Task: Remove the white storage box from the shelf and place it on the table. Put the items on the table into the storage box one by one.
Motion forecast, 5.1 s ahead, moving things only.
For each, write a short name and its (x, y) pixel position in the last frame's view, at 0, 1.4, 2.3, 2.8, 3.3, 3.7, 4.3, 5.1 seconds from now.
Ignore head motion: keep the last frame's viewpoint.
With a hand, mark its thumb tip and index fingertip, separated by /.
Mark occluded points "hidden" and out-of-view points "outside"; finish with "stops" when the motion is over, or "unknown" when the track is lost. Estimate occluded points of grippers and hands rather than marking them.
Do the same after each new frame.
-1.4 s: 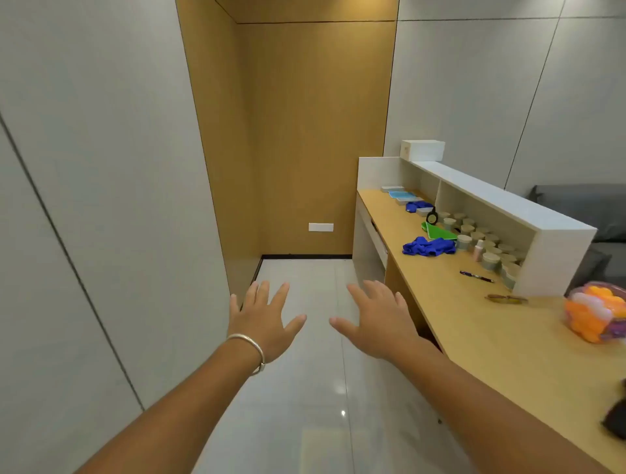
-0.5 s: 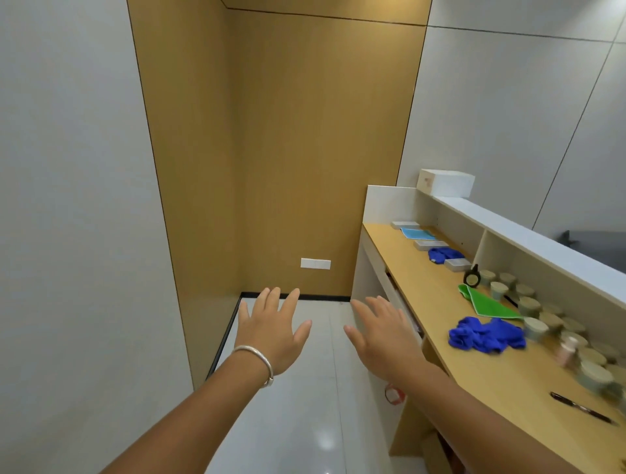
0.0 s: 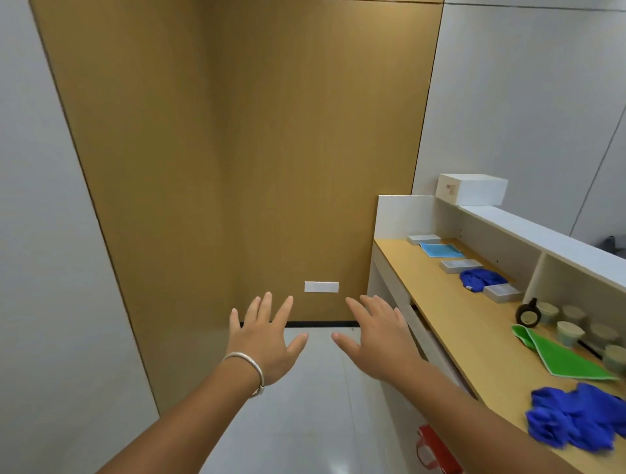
white storage box: (471, 190) (471, 190) (471, 190) (471, 190) (466, 193) (453, 206) (418, 257) (418, 265)
left hand: (304, 329)/(289, 292) (331, 206)/(329, 197) (406, 203)/(409, 195) (453, 185)/(458, 173) (446, 187)/(437, 184) (417, 195)/(412, 192) (390, 236)/(388, 233) (402, 229)/(408, 230)
right hand: (333, 328)/(347, 295) (343, 211)/(353, 203) (419, 208)/(431, 203) (451, 206)/(467, 202) (454, 212)/(470, 209) (440, 209)/(465, 198) (406, 245)/(425, 238) (410, 243)/(426, 241)

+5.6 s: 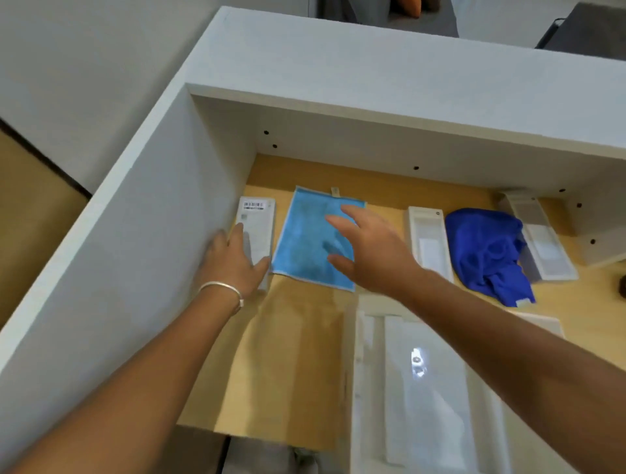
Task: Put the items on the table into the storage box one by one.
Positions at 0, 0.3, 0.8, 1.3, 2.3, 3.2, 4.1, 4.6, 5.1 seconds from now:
white storage box: (445, 389) (445, 389) (445, 389) (445, 389) (445, 389) (528, 403) (619, 415) stops
white package with barcode: (253, 235) (254, 239) (267, 253) (401, 334) (376, 371) (534, 401) stops
light blue cloth: (313, 239) (314, 238) (350, 256) (501, 311) (431, 367) (602, 467) stops
white power bank package: (429, 243) (429, 243) (429, 243) (429, 243) (429, 243) (429, 243) (429, 243) (431, 235) (478, 240)
small dark blue cloth: (488, 252) (488, 252) (488, 252) (488, 252) (488, 252) (488, 252) (488, 252) (479, 251) (529, 260)
left hand: (266, 257)/(238, 226) (273, 251)/(250, 222) (285, 265)/(263, 229) (471, 397)/(416, 305) (402, 409)/(395, 367) (463, 403)/(480, 363) (495, 282)/(478, 240) (446, 265)/(439, 228) (494, 267)/(490, 223)
right hand: (331, 257)/(331, 215) (318, 263)/(309, 224) (375, 242)/(358, 241) (557, 290)/(523, 288) (469, 388)/(450, 372) outside (604, 299)/(605, 247) (486, 283)/(472, 250) (574, 259)/(547, 249)

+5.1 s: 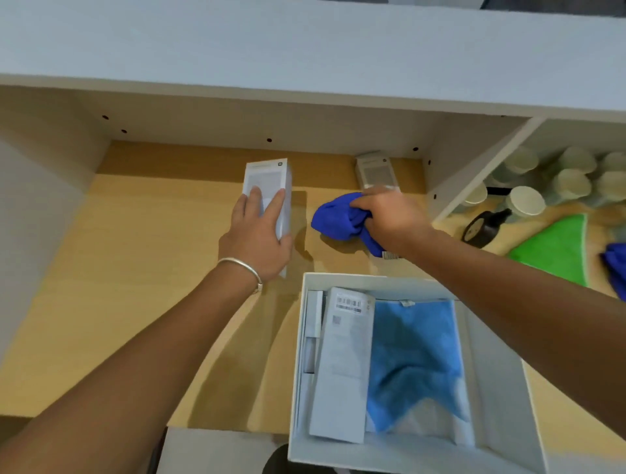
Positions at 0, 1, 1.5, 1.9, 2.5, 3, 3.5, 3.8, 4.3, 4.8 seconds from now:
white storage box: (411, 371) (411, 371) (411, 371) (396, 363) (402, 362) stops
white power bank package: (268, 205) (366, 350) (342, 366) stops
small dark blue cloth: (344, 221) (427, 368) (415, 357) stops
white power bank package with open flap: (378, 174) (378, 174) (378, 174) (378, 174) (378, 174) (380, 189) (377, 201) (369, 313) (346, 344) (341, 341)
round black tape measure: (483, 229) (483, 229) (483, 229) (483, 229) (483, 229) (478, 228) (511, 241) (525, 262) (466, 309) (382, 305)
left hand: (286, 230)/(278, 187) (391, 379)/(387, 325) (367, 367)/(351, 317) (302, 340)/(305, 301) (417, 219)/(394, 177) (412, 219)/(388, 183) (416, 244)/(386, 182) (408, 387)/(373, 300) (382, 415)/(343, 346) (376, 404)/(336, 374)
right hand: (369, 215)/(352, 207) (470, 382)/(442, 350) (475, 384)/(464, 343) (497, 365)/(505, 309) (512, 260)/(553, 221) (467, 245)/(486, 200) (502, 258)/(529, 224) (522, 298)/(561, 246) (470, 369)/(493, 306) (384, 349)/(395, 295)

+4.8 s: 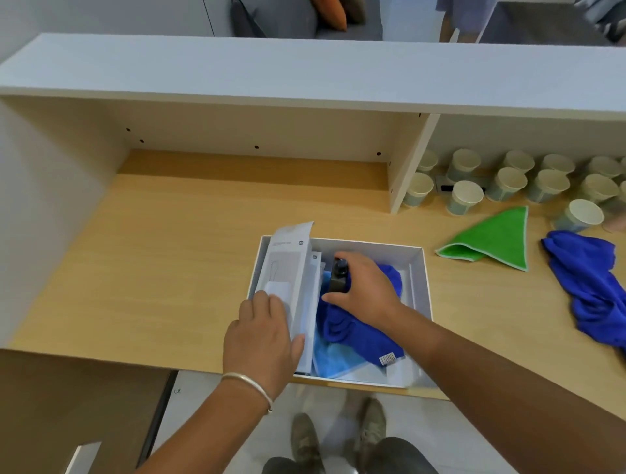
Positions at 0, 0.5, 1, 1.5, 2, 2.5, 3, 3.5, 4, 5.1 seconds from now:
white storage box: (340, 311) (340, 311) (337, 311) (390, 322) (520, 335) (557, 348) stops
white power bank package with open flap: (284, 283) (286, 292) (464, 340) stops
round black tape measure: (338, 277) (530, 302) stops
green cloth: (491, 239) (491, 239) (491, 239) (491, 239) (491, 239) (491, 239) (491, 239) (504, 237) (510, 234) (549, 257)
long dark blue cloth: (589, 283) (589, 283) (589, 283) (589, 283) (589, 283) (589, 283) (589, 283) (617, 299) outside (614, 339)
left hand: (304, 327)/(276, 305) (277, 316)/(262, 290) (262, 283)/(264, 261) (318, 294)/(318, 287) (466, 310)/(450, 283) (499, 294)/(490, 265) (486, 235)/(507, 211) (463, 255)/(502, 240) (491, 224)/(505, 224) (514, 260)/(538, 247)
right hand: (322, 296)/(335, 256) (341, 306)/(350, 255) (418, 316)/(426, 276) (484, 328)/(485, 290) outside outside outside (602, 306)/(573, 267) outside (625, 358)/(604, 321)

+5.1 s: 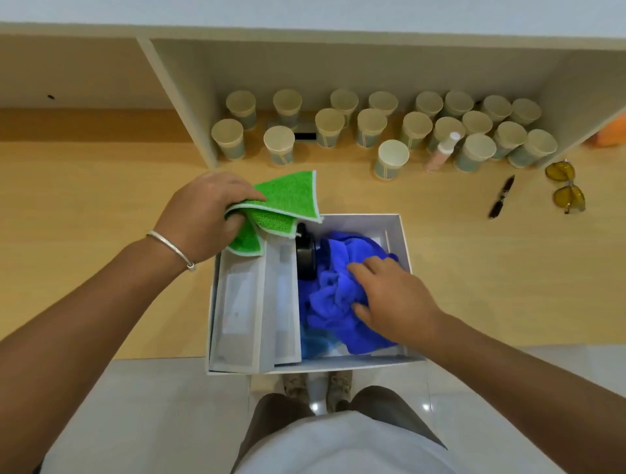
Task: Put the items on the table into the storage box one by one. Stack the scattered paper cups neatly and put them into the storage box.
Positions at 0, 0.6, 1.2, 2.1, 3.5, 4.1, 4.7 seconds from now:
white storage box: (313, 295) (313, 295) (313, 295) (318, 292) (258, 159) stops
white power bank package with open flap: (245, 308) (245, 308) (245, 308) (262, 278) (366, 234) stops
green cloth: (275, 207) (361, 268) (360, 279) (351, 289) stops
long dark blue cloth: (340, 283) (372, 339) (372, 339) (372, 339) (372, 339) hidden hidden
paper cup: (280, 145) (280, 145) (280, 145) (280, 145) (280, 145) (276, 147) (217, 105)
left hand: (233, 214)/(260, 198) (308, 281)/(339, 254) (327, 323)/(359, 278) (280, 304)/(278, 255) (243, 173)/(223, 155) (241, 201)/(234, 180) (242, 202)/(235, 181)
right hand: (353, 300)/(350, 266) (422, 251)/(426, 209) (394, 278)/(393, 233) (409, 275)/(409, 232) (275, 157)/(280, 114) (269, 159)/(268, 122) (205, 116)/(209, 79)

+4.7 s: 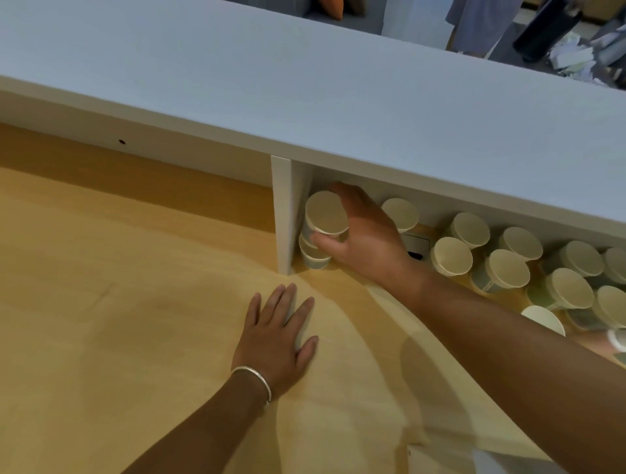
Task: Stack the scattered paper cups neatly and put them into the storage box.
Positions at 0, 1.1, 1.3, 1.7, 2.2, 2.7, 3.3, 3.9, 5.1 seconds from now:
paper cup: (314, 254) (314, 254) (314, 254) (314, 254) (314, 254) (314, 254) (314, 254) (312, 267) (365, 326)
paper cup: (326, 219) (314, 247) (314, 247) (314, 247) (314, 247) (314, 247) (314, 247) (311, 259) hidden
paper cup: hidden (339, 202) (348, 192) (323, 226) (314, 239) (314, 239) (314, 239) (310, 252) hidden
paper cup: (400, 215) (400, 215) (400, 215) (400, 215) (400, 215) (394, 216) (331, 217) (314, 239) (369, 303)
right hand: (307, 233)/(326, 186) (327, 212)/(344, 188) (335, 199)/(359, 181) (312, 240)/(326, 200) (309, 263)/(326, 213) (383, 223)/(405, 195) (322, 229)/(344, 184) (312, 263)/(321, 223) (565, 377)/(577, 316)

